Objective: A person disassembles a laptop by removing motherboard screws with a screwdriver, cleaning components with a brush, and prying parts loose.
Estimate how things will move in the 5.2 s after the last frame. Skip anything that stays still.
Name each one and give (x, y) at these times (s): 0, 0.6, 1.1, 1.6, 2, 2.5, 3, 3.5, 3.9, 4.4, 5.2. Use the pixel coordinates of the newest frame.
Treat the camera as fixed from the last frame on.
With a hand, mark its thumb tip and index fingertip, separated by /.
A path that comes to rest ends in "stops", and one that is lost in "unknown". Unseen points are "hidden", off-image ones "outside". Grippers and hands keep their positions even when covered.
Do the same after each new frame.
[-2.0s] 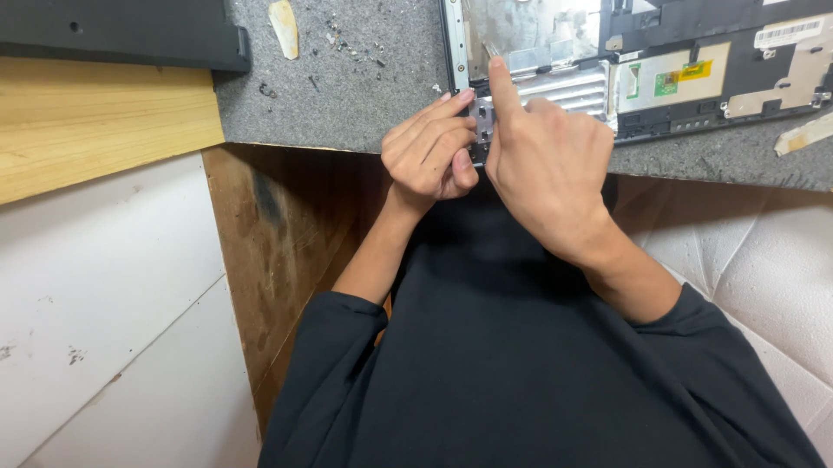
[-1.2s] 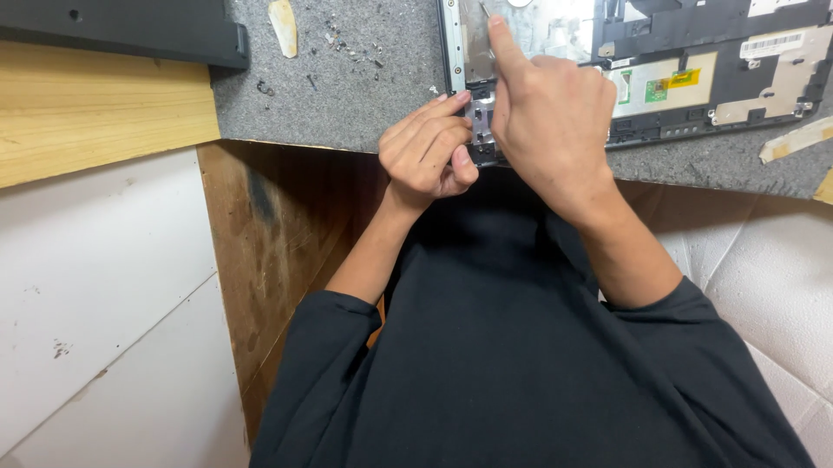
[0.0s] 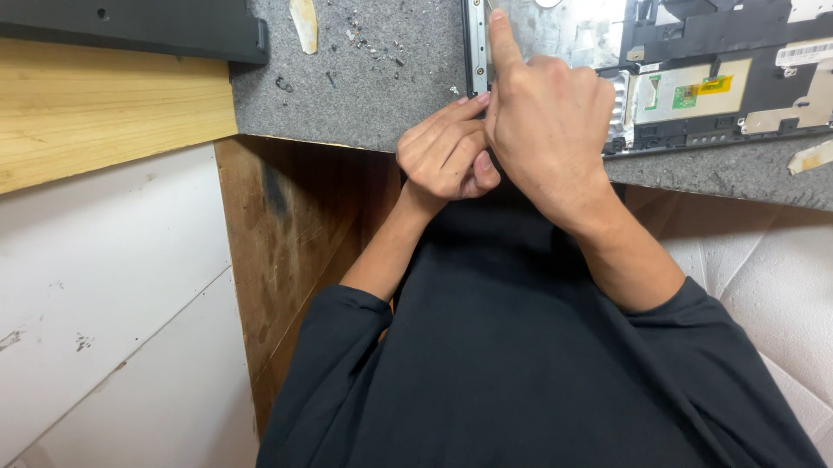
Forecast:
small screwdriver with teal handle and red cap: (506, 43) (510, 57) (502, 54) (507, 70) (505, 68) (511, 58) (507, 65) (510, 52) (508, 54) (509, 43) (515, 45)
right hand: (503, 84)/(501, 10) (511, 95)/(500, 15) (498, 90)/(492, 16) (504, 99)/(496, 32) (501, 93)/(496, 31) (503, 86)/(503, 18) (499, 93)/(499, 26) (498, 93)/(497, 11) (499, 83)/(500, 12) (499, 82)/(504, 0) (514, 82)/(508, 7)

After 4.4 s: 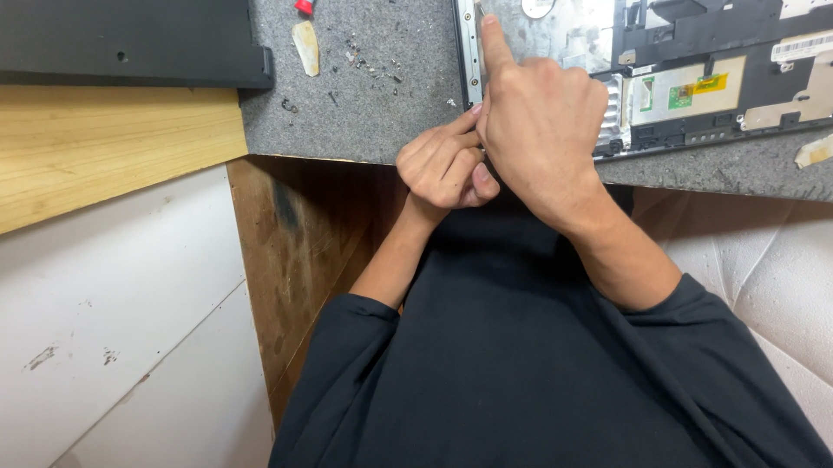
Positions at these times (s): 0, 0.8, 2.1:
small screwdriver with teal handle and red cap: (501, 56) (507, 57) (502, 28)
right hand: (494, 94)/(493, 16) (508, 93)/(498, 22) (510, 81)/(492, 1)

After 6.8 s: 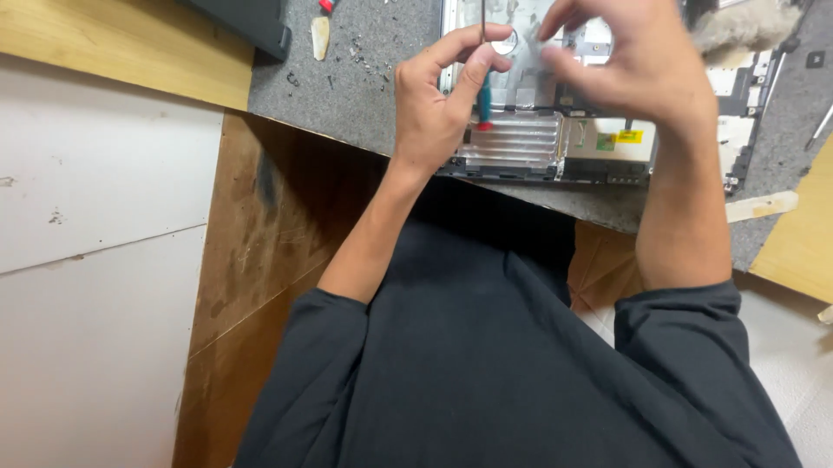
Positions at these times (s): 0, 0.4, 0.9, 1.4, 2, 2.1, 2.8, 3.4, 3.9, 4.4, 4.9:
small screwdriver with teal handle and red cap: (484, 70) (489, 42) (504, 61) (501, 64) (502, 66) (505, 65) (497, 69) (513, 85) (519, 89) (500, 90) (510, 90)
left hand: (486, 51)/(502, 39) (441, 60)/(435, 28) (438, 71)/(442, 51) (437, 73)/(444, 54) (437, 72)/(445, 52) (437, 72)/(445, 52) (438, 71)/(446, 51) (439, 73)/(444, 52) (447, 84)/(449, 54) (431, 87)/(447, 55) (434, 85)/(445, 54)
right hand: (521, 78)/(527, 58) (510, 53)/(488, 35) (502, 61)/(506, 61) (497, 59)/(504, 56) (495, 59)/(507, 63) (494, 60)/(506, 63) (489, 65)/(509, 75) (513, 86)/(505, 78) (516, 86)/(511, 82) (500, 86)/(495, 88) (504, 87)/(500, 84)

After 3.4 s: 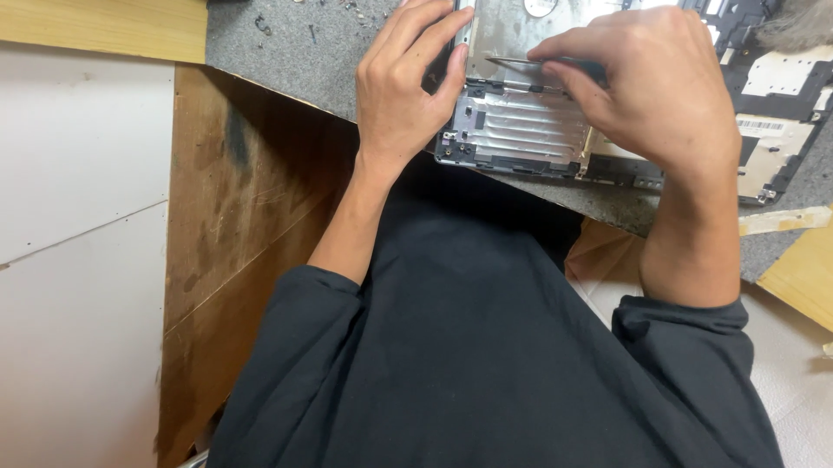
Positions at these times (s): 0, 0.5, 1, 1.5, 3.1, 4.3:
small screwdriver with teal handle and red cap: (547, 64) (553, 69) (531, 70) (542, 70) (664, 19) (626, 17)
left hand: (458, 41)/(467, 14) (466, 56)/(474, 19) (446, 58)/(471, 20) (450, 55)/(469, 18) (466, 52)/(477, 23) (465, 43)/(476, 19)
right hand: (546, 66)/(537, 53) (550, 65)/(544, 58) (532, 66)/(524, 65) (535, 65)/(530, 59) (654, 19)/(704, 21) (635, 16)/(632, 32)

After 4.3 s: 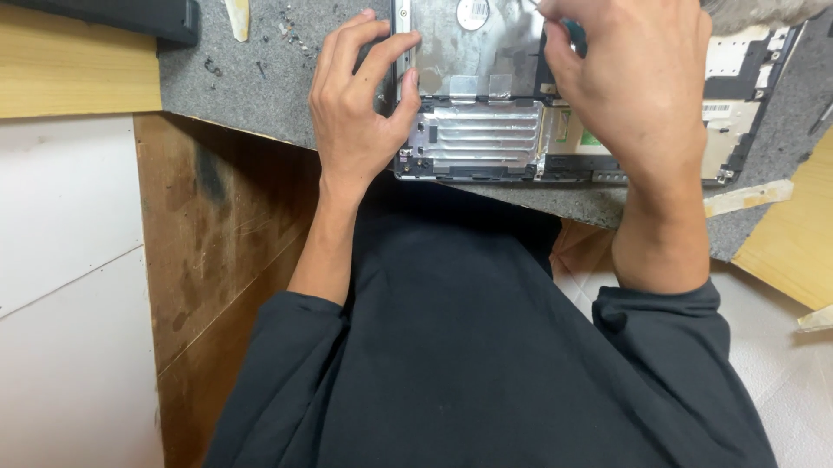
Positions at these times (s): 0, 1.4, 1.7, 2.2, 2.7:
small screwdriver with teal handle and red cap: (562, 21) (558, 10) (560, 17) (547, 9) (557, 7)
right hand: (570, 19)/(570, 35) (561, 5)/(554, 7) (568, 18)/(554, 16) (546, 7)/(551, 12) (562, 3)/(566, 15)

